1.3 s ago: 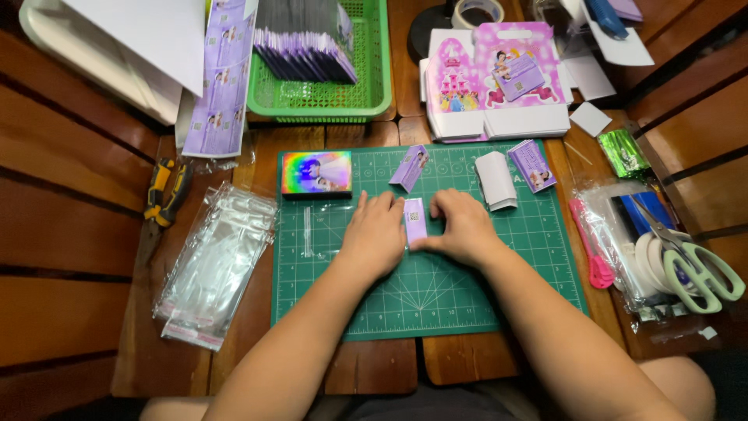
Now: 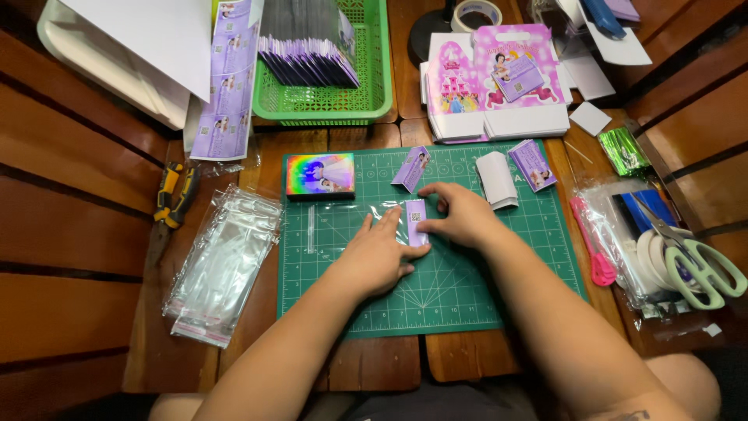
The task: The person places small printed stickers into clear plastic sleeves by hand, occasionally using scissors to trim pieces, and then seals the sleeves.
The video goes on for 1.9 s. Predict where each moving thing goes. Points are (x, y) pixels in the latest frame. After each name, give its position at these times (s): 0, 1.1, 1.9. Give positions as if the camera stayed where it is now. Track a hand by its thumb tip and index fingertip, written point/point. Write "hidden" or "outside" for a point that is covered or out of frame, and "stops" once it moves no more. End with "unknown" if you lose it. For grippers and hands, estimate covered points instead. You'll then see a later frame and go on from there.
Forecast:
clear plastic sleeve with purple label: (409, 223) hidden (386, 272)
left hand: (413, 269)/(425, 252) (428, 242)/(429, 228) (422, 211)/(427, 195)
right hand: (418, 229)/(422, 195) (462, 192)/(448, 172) (367, 212)/(365, 215)

